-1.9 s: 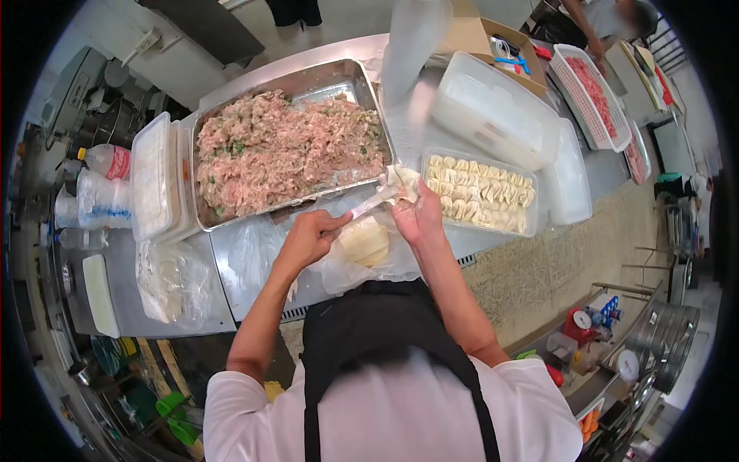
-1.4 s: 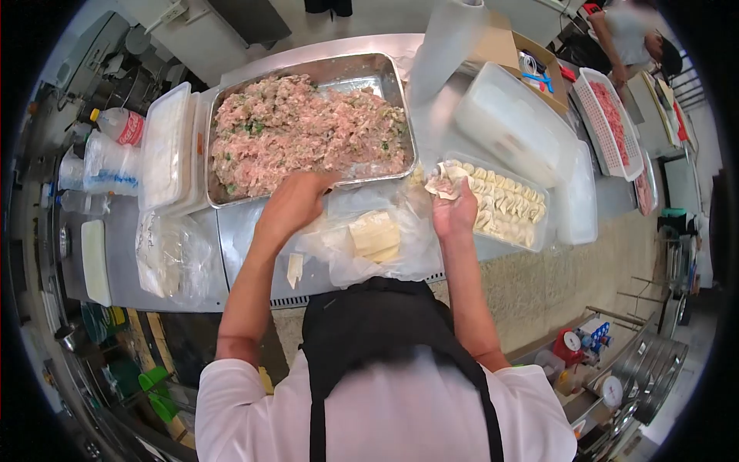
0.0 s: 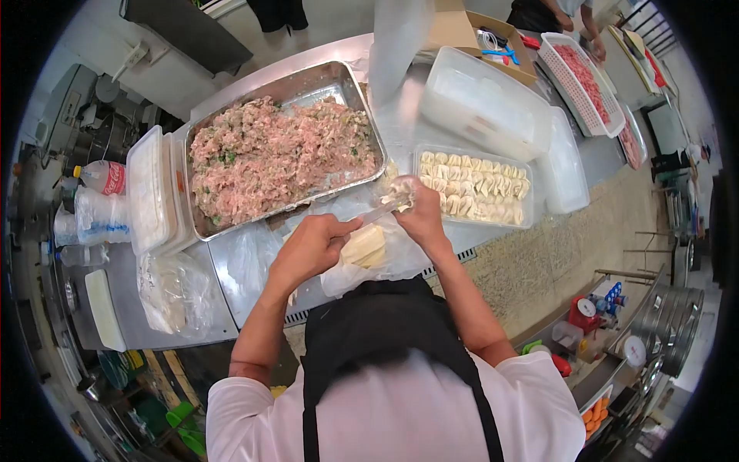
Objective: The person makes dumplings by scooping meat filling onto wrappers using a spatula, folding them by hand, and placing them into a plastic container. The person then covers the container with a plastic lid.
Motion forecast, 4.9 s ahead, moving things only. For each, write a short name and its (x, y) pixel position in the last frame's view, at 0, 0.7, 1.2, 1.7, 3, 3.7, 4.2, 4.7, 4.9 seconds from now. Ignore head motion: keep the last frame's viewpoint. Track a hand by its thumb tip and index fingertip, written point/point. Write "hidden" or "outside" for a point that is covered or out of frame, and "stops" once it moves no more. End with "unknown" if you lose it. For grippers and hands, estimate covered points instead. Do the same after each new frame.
flat metal spatula: (367, 217) (325, 198) (321, 200) (312, 205) (318, 178) (315, 180) (327, 186) (357, 199) (311, 193)
pale dumpling wrapper: (400, 194) (508, 195) (480, 205) (477, 206) hidden hidden hidden hidden hidden
pale dumpling wrapper: hidden hidden hidden hidden (406, 203) (417, 194) (405, 184) (390, 174) (420, 176)
left hand: (340, 235)/(360, 217) (308, 226)/(317, 201) (303, 232)/(312, 209) (297, 231)/(303, 208) (302, 183)/(307, 183) (294, 190)/(303, 181) (302, 201)/(320, 187) (335, 223)/(351, 208) (298, 209)/(313, 195)
right hand: (388, 201)/(395, 183) (504, 188)/(507, 193) (476, 196)/(489, 189) (472, 207)/(478, 204) (424, 193)/(406, 189) (437, 184)/(415, 174) (424, 174)/(404, 166) (410, 165)/(389, 157) (439, 166)/(422, 156)

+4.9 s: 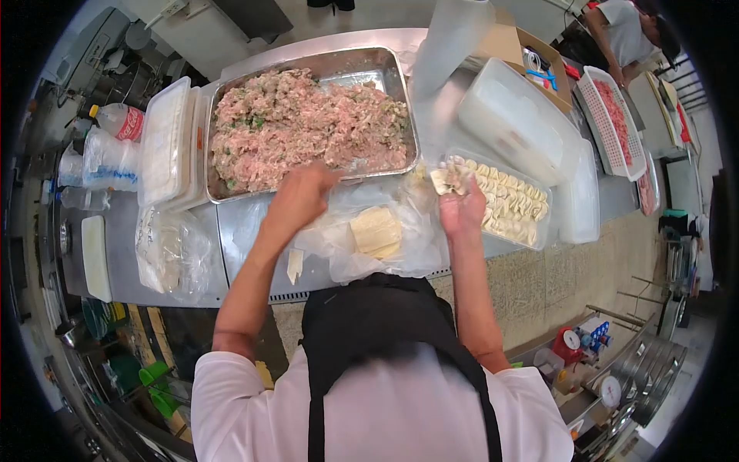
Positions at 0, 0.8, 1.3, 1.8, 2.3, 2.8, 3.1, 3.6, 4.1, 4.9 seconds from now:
flat metal spatula: (342, 174) (376, 173) (389, 192) (380, 204) (347, 177) (339, 177) (336, 178) (332, 155) (350, 154) (364, 178)
pale dumpling wrapper: (450, 179) (425, 180) (426, 171) (426, 196) (513, 219) (509, 221) hidden hidden hidden hidden
pale dumpling wrapper: hidden hidden hidden hidden hidden hidden (376, 230) (368, 227) (381, 226) (416, 183)
left hand: (324, 188)/(343, 177) (348, 189)/(366, 174) (364, 212)/(379, 199) (343, 222)/(360, 206) (319, 208)/(331, 184) (313, 205)/(323, 181) (316, 205)/(320, 184) (314, 165)/(322, 162) (332, 156)/(332, 156) (345, 188)/(354, 178)
right hand: (471, 173)/(456, 160) (449, 171)/(428, 158) (448, 170)/(427, 151) (415, 191)/(416, 190) (509, 214)/(516, 216) (491, 224)/(510, 216) (409, 235)/(413, 223) (372, 247)/(374, 242) (390, 224)/(391, 221) (443, 178)/(421, 163)

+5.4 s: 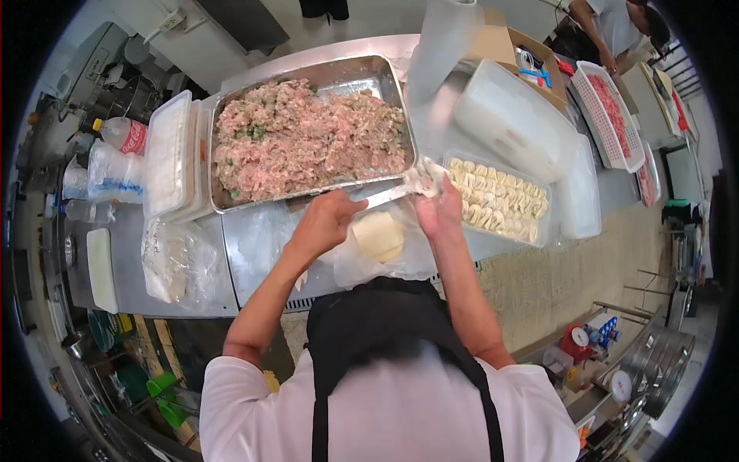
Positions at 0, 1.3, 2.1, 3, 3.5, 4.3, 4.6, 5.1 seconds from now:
flat metal spatula: (380, 198) (384, 197) (328, 181) (317, 179) (294, 222) (353, 167) (340, 156) (354, 158)
pale dumpling wrapper: (425, 177) (419, 173) (512, 208) (519, 212) hidden hidden hidden hidden
pale dumpling wrapper: hidden hidden hidden (381, 232) (370, 229) (428, 209) (438, 207) (437, 197)
left hand: (346, 217)/(367, 203) (355, 215)/(368, 203) (302, 210)/(309, 192) (298, 203)/(305, 188) (287, 250)/(296, 247) (334, 171)/(340, 166) (320, 168)/(329, 158) (329, 165)/(346, 154)
right hand: (444, 170)/(426, 160) (440, 168)/(422, 157) (513, 193)/(499, 205) (504, 208)/(516, 197) (374, 249)/(377, 242) (460, 192)/(424, 184) (450, 202)/(437, 188) (457, 190)/(438, 179)

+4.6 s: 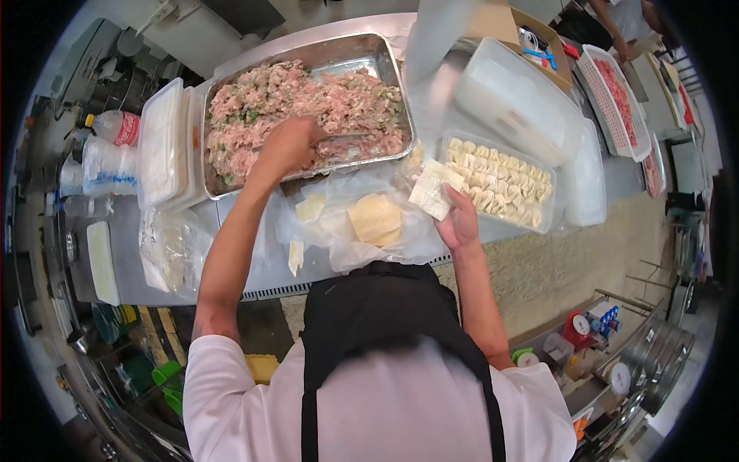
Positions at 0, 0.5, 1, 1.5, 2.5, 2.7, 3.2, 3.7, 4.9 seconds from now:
flat metal spatula: (333, 137) (347, 139) (353, 156) (371, 170) (388, 158) (375, 178) (390, 178) (377, 194) (317, 162)
pale dumpling wrapper: (435, 189) (435, 179) (431, 170) (424, 155) (426, 157) (441, 158) (434, 154) (422, 181) (514, 194)
left hand: (312, 150)/(322, 140) (322, 146)/(339, 135) (329, 166)/(345, 152) (340, 189)/(359, 174) (363, 179)/(379, 165) (339, 197)/(360, 180) (366, 198)/(380, 186) (345, 215)/(361, 198) (298, 188)/(302, 170)
right hand: (449, 184)/(435, 169) (456, 171)/(437, 160) (455, 161)/(439, 150) (441, 148)/(420, 138) (450, 151)/(427, 139) (464, 154)/(441, 139) (453, 147)/(434, 135) (412, 183)/(416, 167) (505, 189)/(513, 179)

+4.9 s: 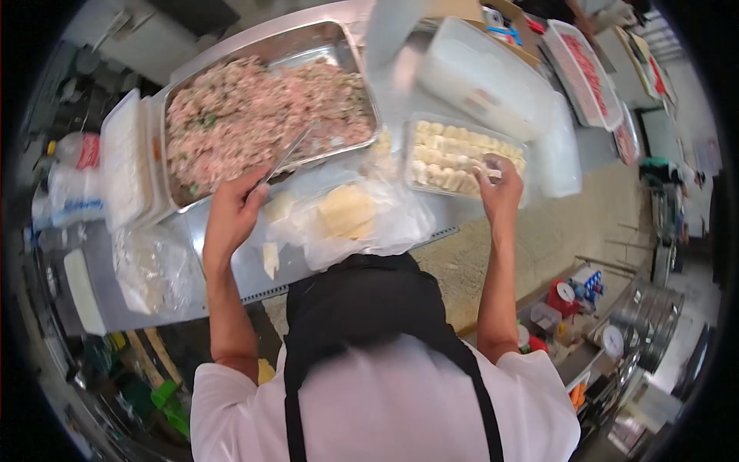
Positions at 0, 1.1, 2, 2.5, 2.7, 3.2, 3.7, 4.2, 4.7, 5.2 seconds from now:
flat metal spatula: (281, 161) (312, 144) (315, 152) (351, 166) (347, 172) (357, 172) (312, 159) (314, 160) (285, 164) (270, 160)
pale dumpling wrapper: (346, 209) (396, 179) (399, 164) (391, 149) (402, 150) (402, 146) (522, 173) (513, 185) hidden hidden
pale dumpling wrapper: hidden hidden hidden hidden hidden hidden hidden hidden (349, 211) (334, 207)
left hand: (264, 190)/(266, 170) (288, 144)/(295, 138) (290, 170)/(303, 159) (325, 192)/(336, 174) (318, 197)/(336, 181) (325, 199)/(339, 181) (285, 196)/(293, 173) (286, 195)/(295, 170) (269, 193)/(271, 170) (249, 178)/(259, 160)
right hand: (478, 169)/(486, 158) (430, 161)/(392, 156) (422, 152)/(401, 140) (412, 139)/(390, 128) (425, 142)/(404, 130) (389, 172)/(398, 138) (515, 160)/(507, 165) (500, 180)/(512, 169) (499, 175)/(505, 162) (344, 225)/(347, 217)

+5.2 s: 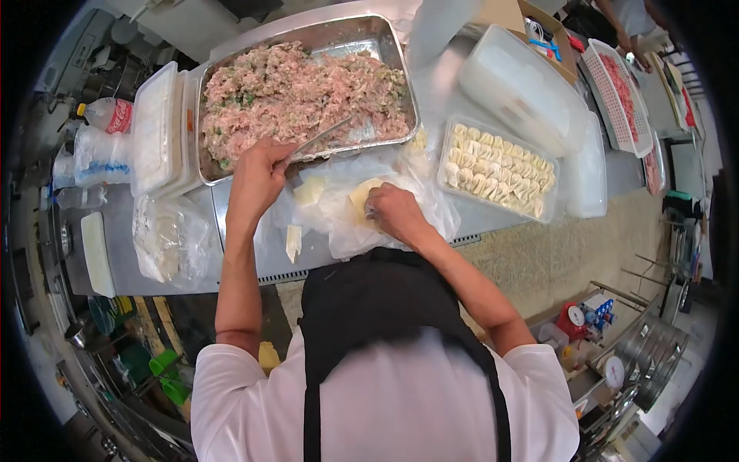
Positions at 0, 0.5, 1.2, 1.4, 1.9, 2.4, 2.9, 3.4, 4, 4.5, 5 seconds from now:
flat metal spatula: (307, 143) (363, 127) (353, 129) (346, 134) (356, 136) (362, 159) (375, 167) (391, 177) (364, 137) (409, 171) (412, 166)
pale dumpling wrapper: (365, 198) (371, 198) (374, 197) (386, 198) (388, 198) (395, 188) (418, 170) (435, 163) (455, 169) (456, 162) (455, 149)
left hand: (284, 159)/(297, 142) (347, 123)/(348, 121) (329, 139)/(332, 135) (325, 140)/(336, 134) (336, 149)/(342, 143) (374, 192)/(367, 180) (357, 185)/(363, 169) (354, 196)/(375, 179) (340, 141)/(352, 135) (378, 189)/(391, 177) (381, 186)/(397, 172)
right hand: (373, 217)/(376, 210) (379, 222)/(381, 217) (384, 208)/(385, 201) (405, 191)/(404, 191) (401, 193)/(400, 195) (424, 183)/(413, 182) (445, 156)/(421, 146) (458, 154)/(437, 141) (476, 163)/(462, 153) (471, 155)/(453, 141) (475, 159)/(458, 132)

